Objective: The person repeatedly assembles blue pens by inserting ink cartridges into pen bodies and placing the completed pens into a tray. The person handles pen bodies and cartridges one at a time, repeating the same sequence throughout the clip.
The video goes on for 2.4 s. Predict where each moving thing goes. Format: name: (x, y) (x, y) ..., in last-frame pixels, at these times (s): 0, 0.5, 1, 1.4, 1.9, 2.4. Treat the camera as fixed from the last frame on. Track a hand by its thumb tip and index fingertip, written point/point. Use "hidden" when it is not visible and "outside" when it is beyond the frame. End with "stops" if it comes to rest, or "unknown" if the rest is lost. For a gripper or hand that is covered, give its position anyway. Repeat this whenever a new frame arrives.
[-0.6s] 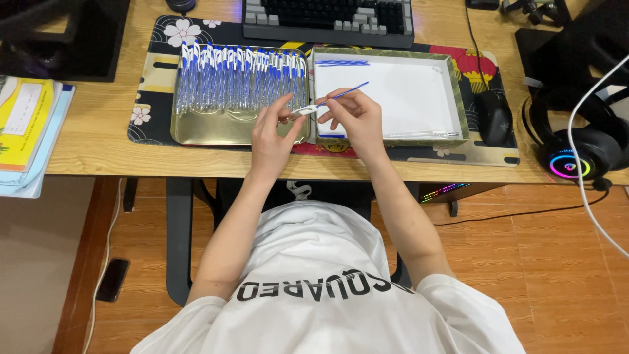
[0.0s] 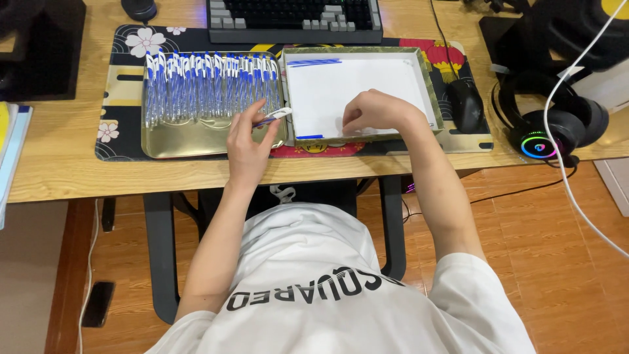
short blue plastic pen part: (307, 138) (307, 138) (307, 138) (307, 138) (303, 136) (303, 118)
right hand: (346, 132)/(341, 128) (393, 134)/(388, 128) (333, 136)/(329, 128) (311, 139)/(305, 134) (311, 135)/(308, 131) (313, 124)/(309, 119)

